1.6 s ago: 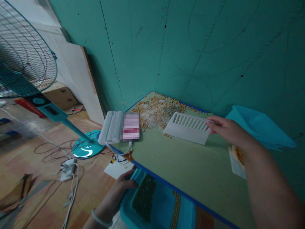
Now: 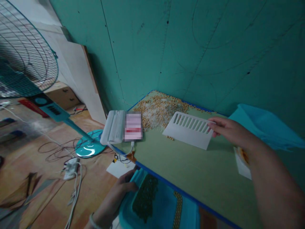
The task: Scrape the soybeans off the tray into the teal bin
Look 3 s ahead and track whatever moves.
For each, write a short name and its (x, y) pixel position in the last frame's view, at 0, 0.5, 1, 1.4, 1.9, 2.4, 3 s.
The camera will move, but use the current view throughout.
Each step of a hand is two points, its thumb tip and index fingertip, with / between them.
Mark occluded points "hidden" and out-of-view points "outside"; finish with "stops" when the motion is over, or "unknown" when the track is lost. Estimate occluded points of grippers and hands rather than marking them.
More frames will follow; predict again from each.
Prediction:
white slotted plastic scraper: (189, 130) (189, 130) (188, 131) (186, 134) (182, 140) (180, 145) (177, 152)
teal plastic bin with beans: (159, 203) (160, 203) (161, 204) (160, 203) (161, 203) (158, 202) (154, 199)
small batch of soybeans: (171, 138) (171, 138) (170, 139) (169, 142) (168, 148) (164, 155) (157, 162)
left hand: (138, 188)/(145, 170) (139, 189)/(145, 171) (140, 187)/(146, 168) (138, 187)/(144, 169) (139, 187)/(144, 169) (137, 186)/(142, 169) (133, 183)/(139, 165)
right hand: (207, 124)/(204, 127) (207, 125)/(204, 127) (205, 125)/(199, 124) (201, 129)/(197, 130) (198, 134)/(196, 137) (195, 138)/(194, 141) (191, 143)/(191, 146)

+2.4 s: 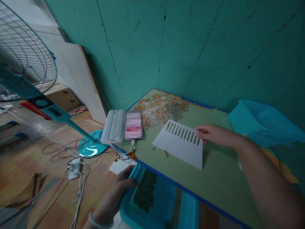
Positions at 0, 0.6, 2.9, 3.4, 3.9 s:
white slotted plastic scraper: (180, 142) (178, 149) (169, 171) stops
small batch of soybeans: (165, 153) (158, 159) (157, 174) hidden hidden
right hand: (196, 135)/(194, 138) (192, 140)/(191, 143) (194, 184)/(201, 192) unknown

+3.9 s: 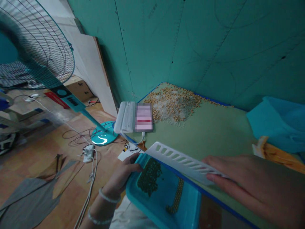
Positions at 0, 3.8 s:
white slotted plastic scraper: (181, 163) (199, 120)
right hand: (217, 180)/(202, 177) (217, 124)/(213, 123)

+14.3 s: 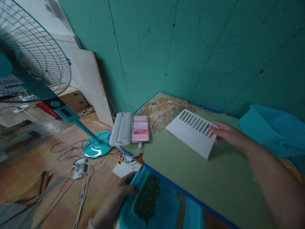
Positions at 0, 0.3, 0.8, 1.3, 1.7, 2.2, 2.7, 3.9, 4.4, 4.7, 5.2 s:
white slotted plastic scraper: (192, 132) (193, 132) (191, 133) (189, 134) (192, 132) (197, 123) (209, 111) (192, 121) (191, 120) (198, 119) (189, 128)
teal plastic bin with beans: (161, 204) (161, 204) (161, 204) (161, 204) (161, 204) (161, 204) (162, 205) (163, 206) (158, 188) (163, 197) (164, 201)
left hand: (139, 192)/(146, 173) (139, 192)/(145, 173) (139, 191)/(146, 173) (140, 191)/(146, 173) (139, 191)/(145, 174) (139, 191)/(146, 174) (140, 192)/(148, 173) (140, 193)/(148, 174) (134, 195)/(143, 178) (136, 197)/(145, 180) (139, 196)/(146, 179)
right hand: (208, 128)/(205, 130) (208, 128)/(205, 129) (206, 129)/(203, 131) (205, 130)/(201, 130) (209, 129)/(204, 130) (213, 122)/(209, 122) (221, 114)/(219, 114) (209, 120)/(206, 122) (207, 121)/(204, 122) (217, 117)/(211, 117) (205, 123)/(202, 126)

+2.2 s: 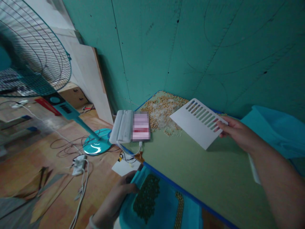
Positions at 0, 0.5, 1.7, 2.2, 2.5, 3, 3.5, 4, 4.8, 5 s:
white slotted plastic scraper: (199, 123) (211, 111) (194, 120) (193, 120) (200, 119) (191, 127) (191, 129) (190, 131) (187, 133) (187, 133)
teal plastic bin with beans: (160, 203) (161, 204) (163, 205) (158, 186) (162, 196) (164, 200) (163, 206) stops
left hand: (138, 190)/(145, 173) (140, 191)/(147, 172) (140, 192)/(148, 173) (133, 193)/(143, 177) (135, 196)/(145, 179) (138, 194)/(146, 177) (140, 193)/(149, 173) (139, 193)/(148, 173) stops
right hand: (215, 122)/(211, 122) (224, 114)/(221, 114) (211, 120)/(208, 122) (210, 121)/(206, 122) (220, 117)/(213, 117) (207, 123)/(204, 126) (207, 123)/(204, 125) (205, 124)/(203, 125) (202, 126)/(200, 127) (202, 127)/(201, 127)

